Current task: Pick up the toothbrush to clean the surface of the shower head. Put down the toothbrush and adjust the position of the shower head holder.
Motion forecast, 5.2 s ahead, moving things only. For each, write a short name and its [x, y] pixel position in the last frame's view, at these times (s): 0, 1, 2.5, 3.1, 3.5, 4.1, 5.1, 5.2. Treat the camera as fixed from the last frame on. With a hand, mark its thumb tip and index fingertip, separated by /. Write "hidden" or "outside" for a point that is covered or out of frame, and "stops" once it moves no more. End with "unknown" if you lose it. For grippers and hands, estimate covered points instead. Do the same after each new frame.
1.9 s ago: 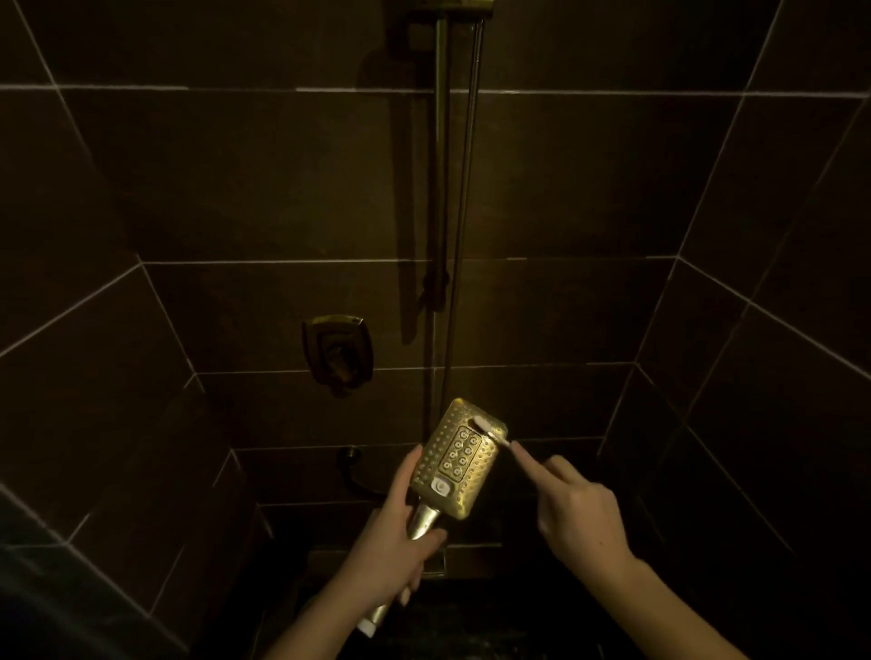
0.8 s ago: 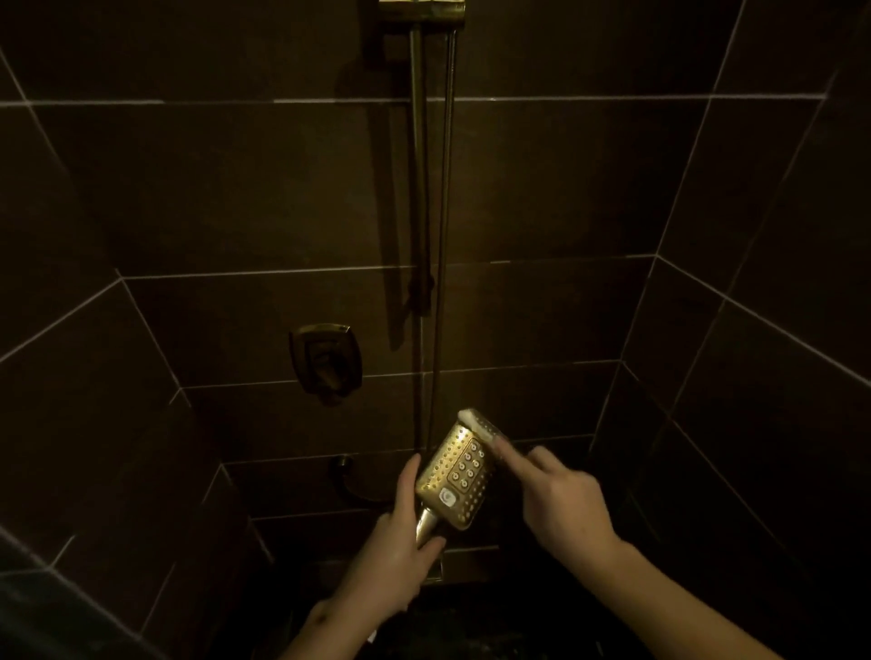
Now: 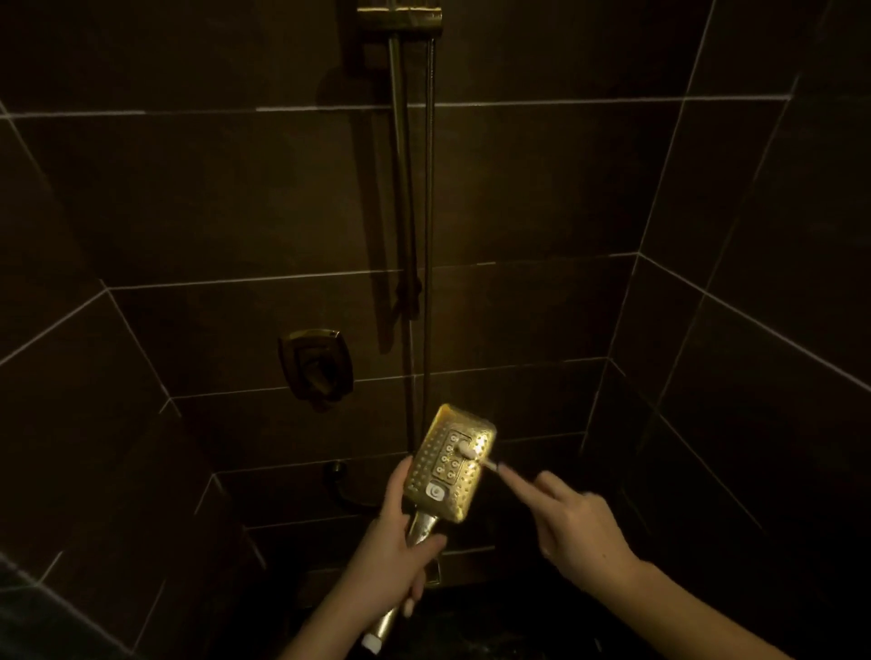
gold handheld shower head: [446, 474] [457, 473] [830, 502] [720, 426] [555, 309] [300, 91] [324, 108] [323, 107]
white toothbrush: [499, 468] [529, 455] outside outside hidden hidden hidden hidden
flexible metal shower hose: [429, 293] [429, 293] [429, 293] [429, 293] [429, 293] [429, 293] [429, 214] [429, 212]
left hand: [442, 536]/[419, 448] [452, 536]/[432, 448] [806, 580]/[788, 459] [711, 504]/[682, 394] [545, 373]/[515, 280] [331, 171]/[247, 65] [357, 178]/[280, 82] [349, 174]/[272, 76]
right hand: [530, 516]/[502, 456] [559, 501]/[532, 441] outside outside [649, 370]/[645, 337] [439, 47]/[442, 24] outside outside

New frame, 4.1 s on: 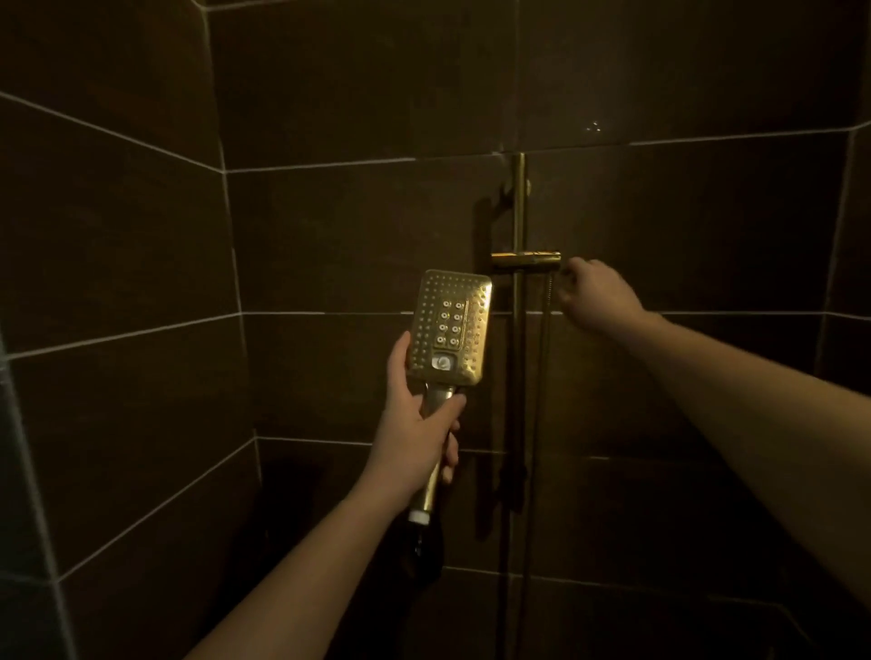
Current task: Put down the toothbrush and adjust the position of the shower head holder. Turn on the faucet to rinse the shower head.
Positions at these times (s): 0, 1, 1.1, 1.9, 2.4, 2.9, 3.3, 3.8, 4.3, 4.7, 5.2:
gold handheld shower head: [448, 340] [460, 338] [460, 336] [393, 368] [313, 528] [303, 601] [300, 616] [311, 604] [313, 608] [343, 620] [342, 613]
flexible metal shower hose: [535, 469] [540, 406] [540, 404] [555, 402] [466, 634] outside outside outside outside outside outside
left hand: [462, 399]/[413, 324] [480, 390]/[431, 323] [473, 385]/[426, 317] [408, 420]/[356, 354] [330, 576]/[285, 520] [321, 645]/[278, 597] [319, 658]/[277, 613] [333, 638]/[291, 604] [339, 636]/[290, 617] [363, 654]/[314, 626] [374, 644]/[324, 625]
right hand: [559, 289]/[562, 271] [550, 243]/[549, 246] [555, 237]/[551, 240] [591, 208]/[588, 209] [408, 524]/[412, 530] [390, 568]/[395, 577] [394, 568]/[396, 575] [392, 570]/[398, 576] [377, 598]/[384, 615] [380, 603]/[387, 618] [355, 603]/[363, 619]

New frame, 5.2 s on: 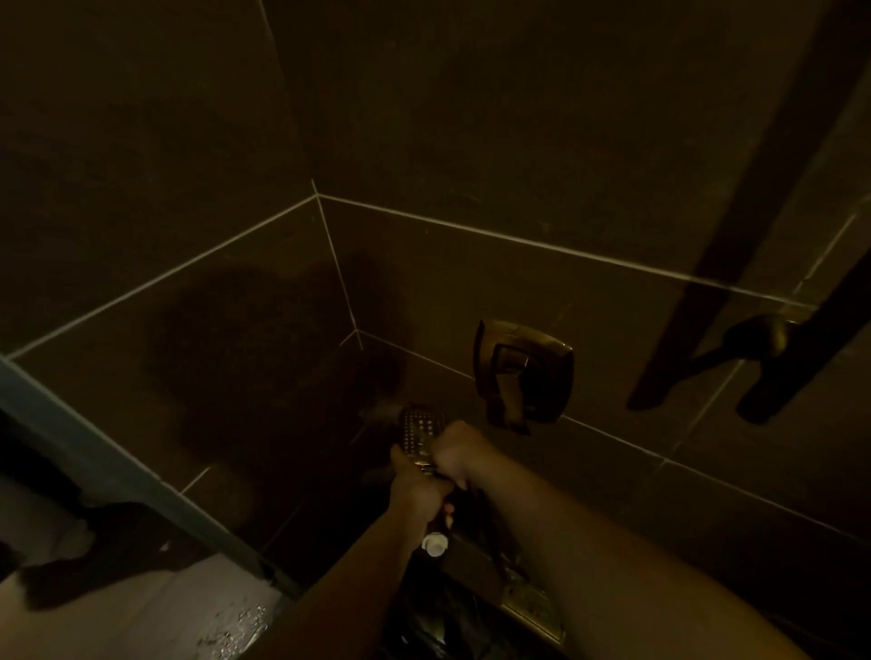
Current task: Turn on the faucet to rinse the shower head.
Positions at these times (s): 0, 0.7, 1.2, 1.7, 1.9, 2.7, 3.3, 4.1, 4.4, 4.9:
gold handheld shower head: [418, 438] [405, 436] [410, 432] [418, 434] [423, 427] [403, 423] [353, 442] [262, 454] [266, 455] [305, 400]
flexible metal shower hose: [501, 562] [493, 553] [527, 539] [563, 535] [548, 536] [527, 548] [540, 627] outside outside outside
left hand: [450, 486]/[397, 442] [423, 484]/[383, 434] [425, 480]/[392, 431] [435, 482]/[404, 436] [438, 476]/[413, 435] [421, 471]/[393, 430] [412, 447]/[414, 456] [378, 411]/[356, 439] [393, 423]/[368, 453] [367, 380]/[405, 431]
right hand: [428, 443]/[436, 465] [451, 443]/[451, 460] [505, 422]/[515, 430] [509, 426]/[519, 438] [501, 422]/[515, 431] [498, 419]/[509, 424] [504, 491]/[494, 500] [434, 543]/[442, 511] [445, 560]/[454, 543] [437, 541]/[414, 589]

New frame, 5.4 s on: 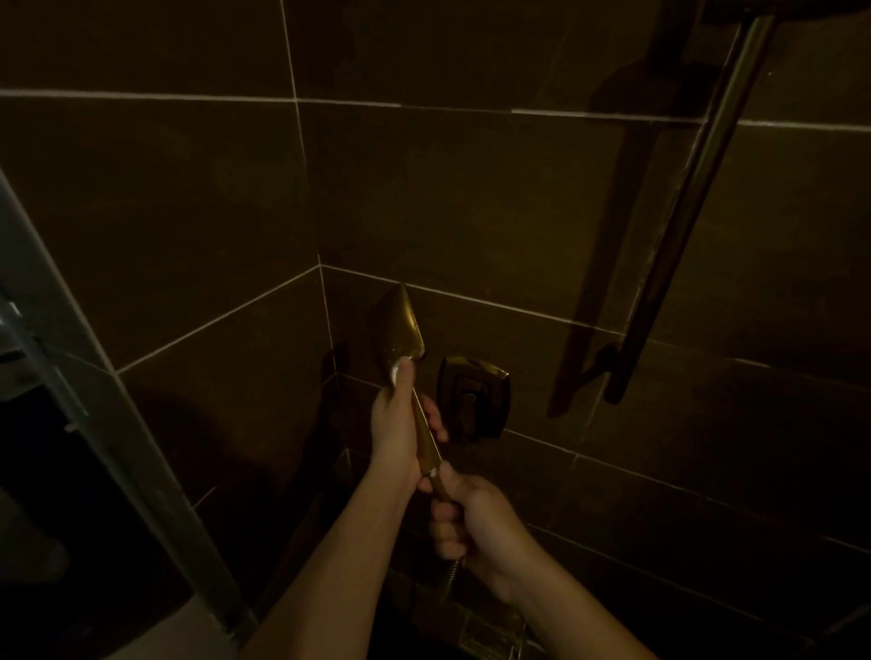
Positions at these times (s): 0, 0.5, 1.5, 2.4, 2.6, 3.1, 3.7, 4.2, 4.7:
gold handheld shower head: [400, 336] [416, 322] [420, 356] [404, 383] [404, 350] [376, 380] [397, 375] [398, 363] [441, 355]
flexible metal shower hose: [450, 585] [453, 609] [474, 608] [523, 634] [534, 640] [536, 658] outside [493, 651] [483, 645]
left hand: [414, 362]/[424, 377] [433, 369]/[453, 382] [452, 390]/[454, 397] [456, 414]/[458, 415] [451, 383]/[445, 418] [461, 388]/[464, 397] [461, 411]/[456, 419] [505, 415]/[480, 413] [503, 406]/[491, 409]
right hand: [440, 465]/[418, 488] [460, 452]/[436, 474] [469, 468]/[450, 501] [462, 508]/[471, 511] [474, 486]/[472, 523] [467, 492]/[468, 515] [454, 534]/[461, 533] [456, 511]/[453, 525] [459, 503]/[455, 516]

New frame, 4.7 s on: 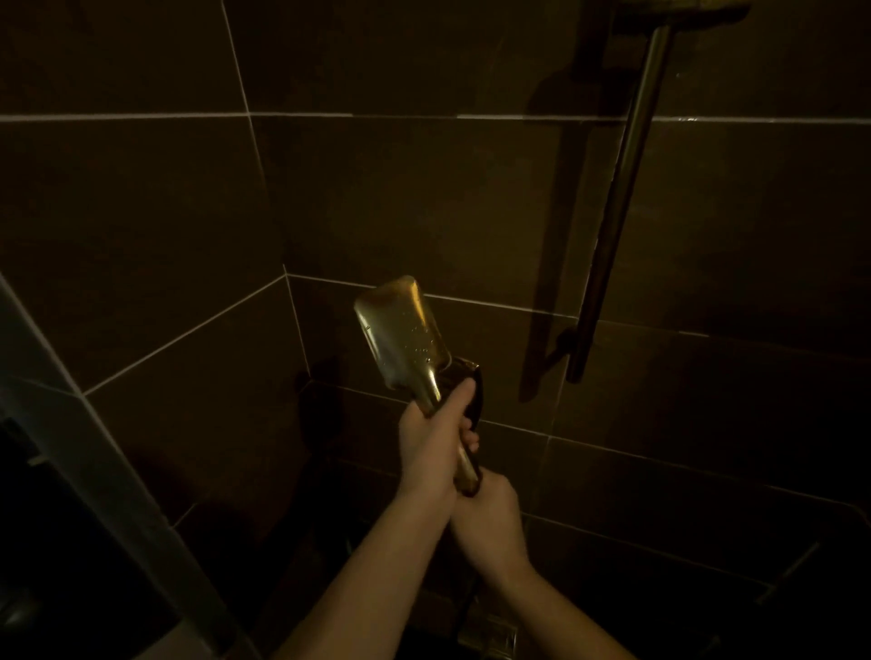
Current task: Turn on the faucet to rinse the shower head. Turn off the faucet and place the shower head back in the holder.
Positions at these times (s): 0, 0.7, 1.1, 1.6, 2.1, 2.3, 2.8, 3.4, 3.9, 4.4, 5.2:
gold handheld shower head: [408, 347] [341, 379] [293, 414] [298, 414] [298, 411] [290, 414] [280, 417] [282, 424] [282, 431] [272, 406] [267, 416]
flexible metal shower hose: [467, 610] [423, 594] hidden hidden hidden hidden hidden hidden hidden hidden hidden
left hand: [469, 389]/[459, 394] [388, 427]/[386, 430] [328, 455]/[326, 450] [330, 456]/[332, 452] [333, 446]/[336, 447] [326, 452]/[329, 452] [320, 446]/[322, 451] [324, 452]/[324, 460] [322, 461]/[323, 465] [312, 442]/[315, 451] [306, 453]/[313, 459]
right hand: [436, 485]/[432, 496] [388, 550]/[384, 531] [435, 390]/[443, 413] [439, 394]/[447, 393] [440, 390]/[438, 384] [439, 392]/[439, 387] [441, 384]/[433, 388] [440, 385]/[435, 395] [434, 386]/[428, 413] [436, 384]/[429, 413] [438, 385]/[433, 403]

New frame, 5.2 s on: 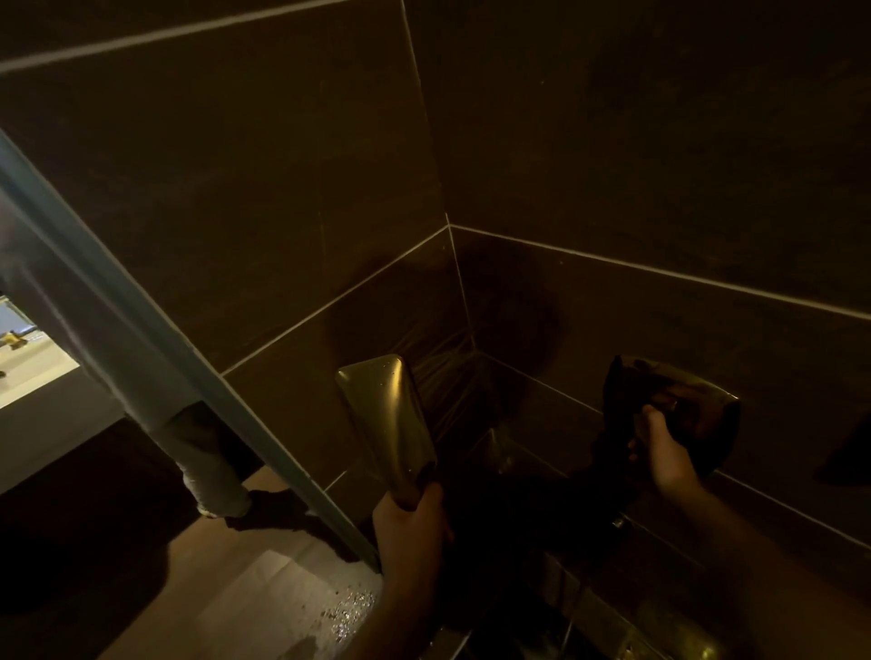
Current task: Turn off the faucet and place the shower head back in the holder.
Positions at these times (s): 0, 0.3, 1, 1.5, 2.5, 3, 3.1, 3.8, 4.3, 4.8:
gold handheld shower head: [392, 430] [393, 428] [384, 429] [377, 428] [380, 432] [377, 440] [377, 443] [400, 435] [500, 407] outside
metal faucet lever: [655, 420] [656, 419] [659, 419] [658, 416] [660, 416] [656, 416] [656, 418] [660, 424] [656, 464] [656, 464]
left hand: [433, 488]/[438, 503] [438, 482]/[441, 494] [426, 488]/[430, 498] [421, 487]/[424, 490] [428, 489]/[429, 497] [425, 504]/[427, 513] [426, 508]/[426, 515] [445, 502]/[444, 502] [536, 485]/[547, 488] outside
right hand: [647, 409]/[632, 426] [650, 406]/[637, 412] [649, 408]/[632, 424] [645, 408]/[629, 430] [644, 408]/[635, 427] [639, 403]/[649, 431] [640, 405]/[643, 430] [640, 412]/[649, 442] [608, 544]/[613, 522] outside/[845, 654]

